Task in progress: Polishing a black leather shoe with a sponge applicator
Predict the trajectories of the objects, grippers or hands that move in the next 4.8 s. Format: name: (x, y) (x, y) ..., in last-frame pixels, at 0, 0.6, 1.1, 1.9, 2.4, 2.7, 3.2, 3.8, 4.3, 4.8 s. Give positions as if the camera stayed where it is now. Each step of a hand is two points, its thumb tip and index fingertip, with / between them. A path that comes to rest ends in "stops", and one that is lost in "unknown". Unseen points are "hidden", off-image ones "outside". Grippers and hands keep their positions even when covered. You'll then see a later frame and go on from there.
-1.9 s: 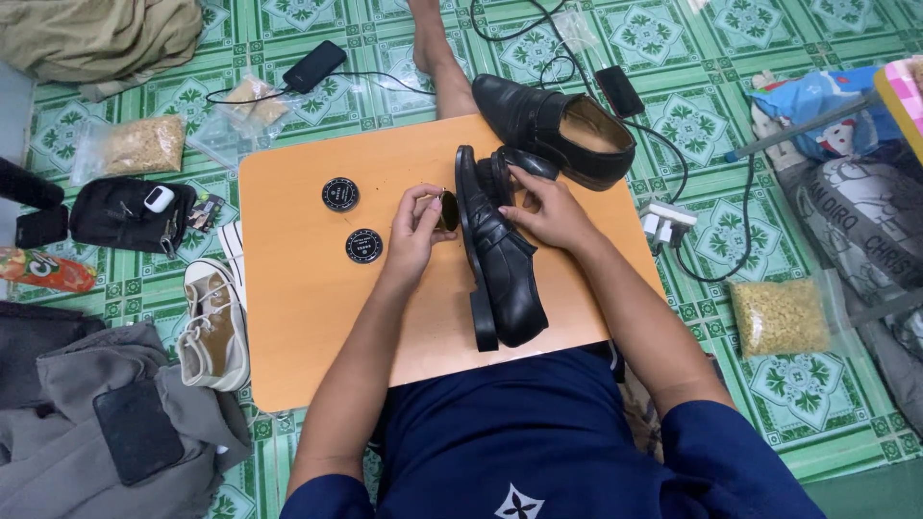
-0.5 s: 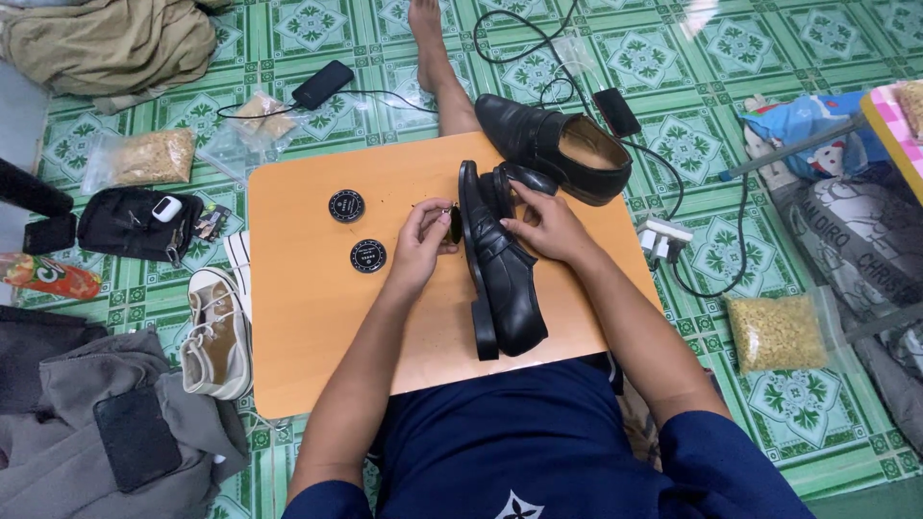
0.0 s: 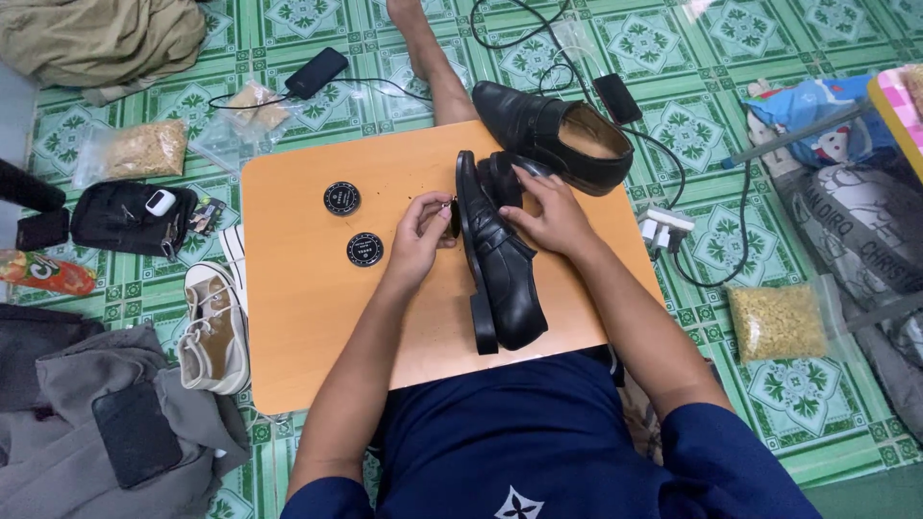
black sponge applicator: (503, 179) (503, 180) (495, 186) (497, 195) stops
right hand: (505, 217)/(513, 170) (505, 215)/(516, 173) (505, 220)/(504, 186) (504, 227)/(502, 177) (504, 225)/(501, 172) (502, 227)/(501, 175) (505, 226)/(503, 172) (503, 232)/(503, 181) stops

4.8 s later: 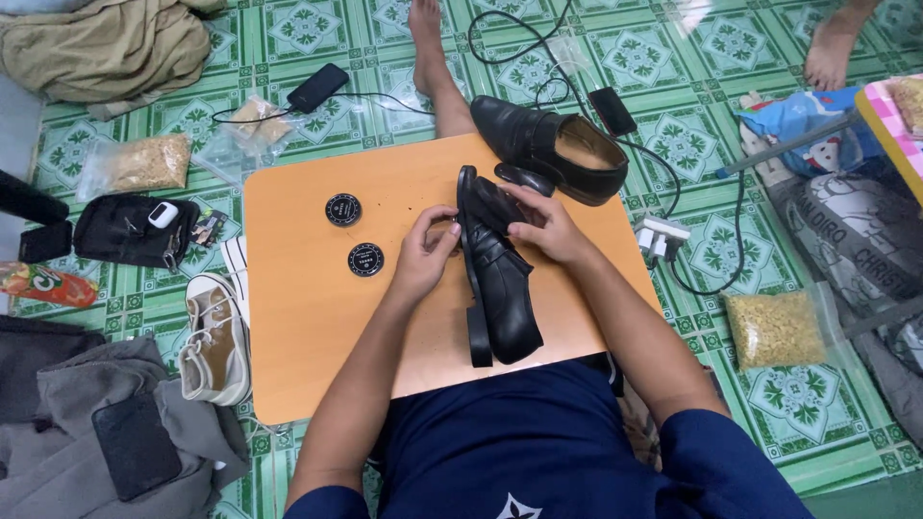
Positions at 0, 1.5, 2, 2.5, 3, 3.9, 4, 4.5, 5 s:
black sponge applicator: (498, 203) (499, 199) (498, 192) (502, 186) (505, 186) (502, 186) (504, 186) (502, 195) (500, 199)
left hand: (456, 229)/(455, 214) (473, 246)/(458, 215) stops
right hand: (495, 234)/(493, 188) (507, 220)/(504, 179) (505, 221)/(505, 180) (502, 220)/(510, 174) (504, 220)/(514, 172) (501, 219)/(509, 172) (505, 214)/(512, 167) (512, 219)/(511, 183) (506, 222)/(502, 184)

